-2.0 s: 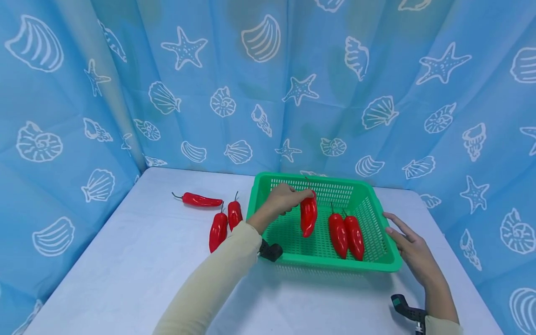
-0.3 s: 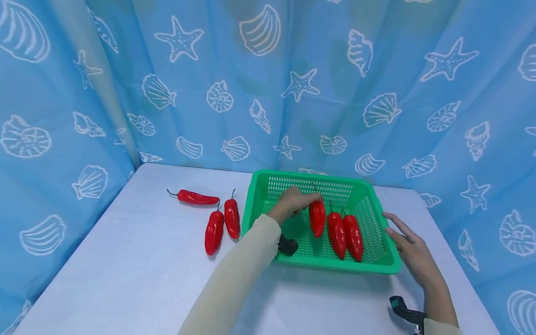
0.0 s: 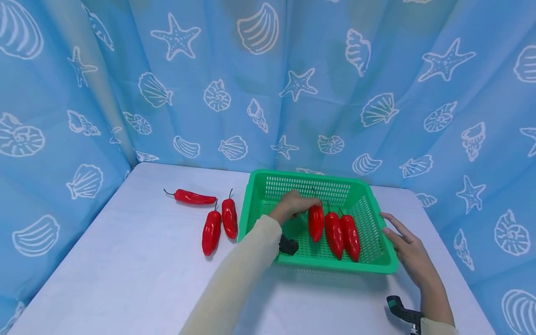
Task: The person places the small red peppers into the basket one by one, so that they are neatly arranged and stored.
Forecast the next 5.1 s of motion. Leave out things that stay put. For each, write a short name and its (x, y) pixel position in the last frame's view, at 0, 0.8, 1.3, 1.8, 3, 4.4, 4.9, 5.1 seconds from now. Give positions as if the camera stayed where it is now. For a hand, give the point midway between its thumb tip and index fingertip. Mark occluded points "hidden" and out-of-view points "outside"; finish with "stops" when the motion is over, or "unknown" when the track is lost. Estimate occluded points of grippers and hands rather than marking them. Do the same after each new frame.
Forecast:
red pepper: (316, 222) (317, 232) stops
left hand: (314, 205) (315, 212) (317, 215) (317, 215) (313, 199) (276, 185) (255, 185) (245, 188)

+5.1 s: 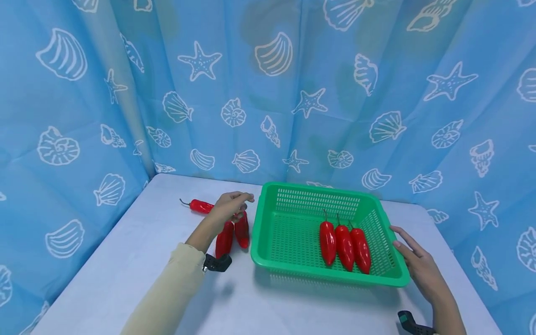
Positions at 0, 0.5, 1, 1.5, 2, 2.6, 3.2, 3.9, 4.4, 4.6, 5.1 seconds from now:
red pepper: (224, 240) (224, 240) (224, 240) (224, 240) (223, 242) (220, 243) (226, 230) (246, 222) (263, 217) (270, 216) (283, 213)
left hand: (258, 198) (245, 206) (234, 210) (227, 219) (228, 227) (228, 228) (233, 212) (252, 205) (268, 200) (275, 200) (288, 198)

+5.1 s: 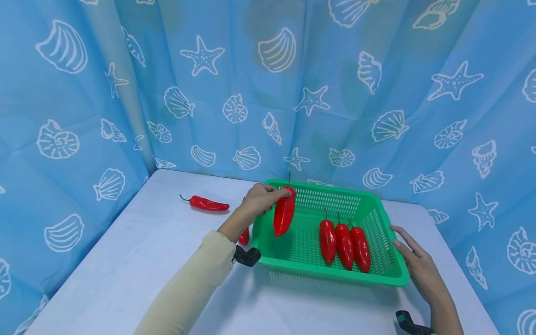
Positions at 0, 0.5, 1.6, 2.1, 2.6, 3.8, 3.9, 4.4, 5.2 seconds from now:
red pepper: (284, 211) (294, 213) (312, 219) (314, 224) (312, 231) (313, 237) stops
left hand: (289, 196) (298, 200) (312, 204) (314, 208) (313, 212) (310, 218) (309, 218) (309, 213) (305, 200)

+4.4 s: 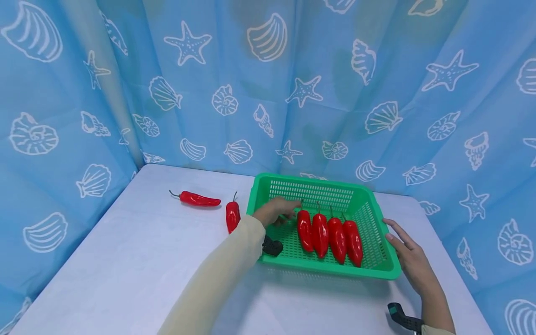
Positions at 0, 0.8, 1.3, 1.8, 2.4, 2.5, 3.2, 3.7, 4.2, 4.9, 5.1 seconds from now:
left hand: (301, 208) (297, 195) (284, 186) (265, 181) (247, 184) (245, 185) (235, 194) (233, 204) (235, 210) (232, 205) (233, 201)

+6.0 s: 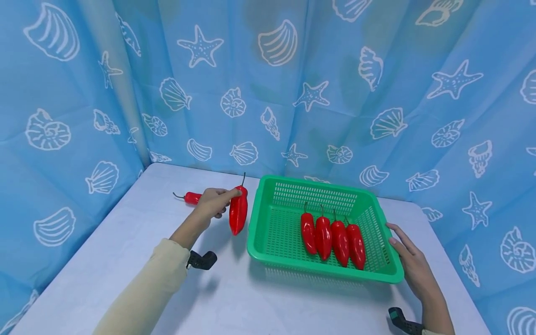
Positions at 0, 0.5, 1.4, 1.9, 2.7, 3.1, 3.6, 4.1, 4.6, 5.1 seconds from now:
red pepper: (238, 210) (254, 208) (274, 210) (285, 209) (300, 212) (298, 217) (295, 223) (294, 229) stops
left hand: (242, 196) (258, 195) (278, 195) (287, 195) (299, 199) (298, 202) (298, 205) (297, 210) (295, 214) (295, 215)

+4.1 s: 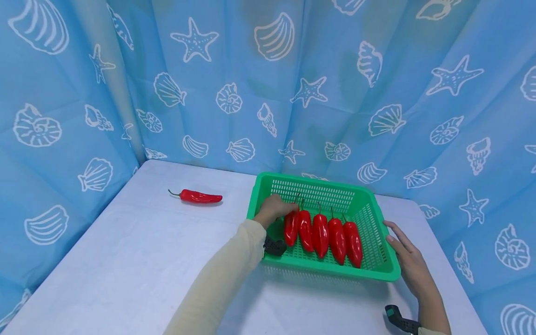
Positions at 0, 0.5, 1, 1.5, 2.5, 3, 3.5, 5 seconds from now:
left hand: (294, 208) (292, 212) (292, 213) (294, 203) (260, 178) (235, 183) (216, 190) (197, 195)

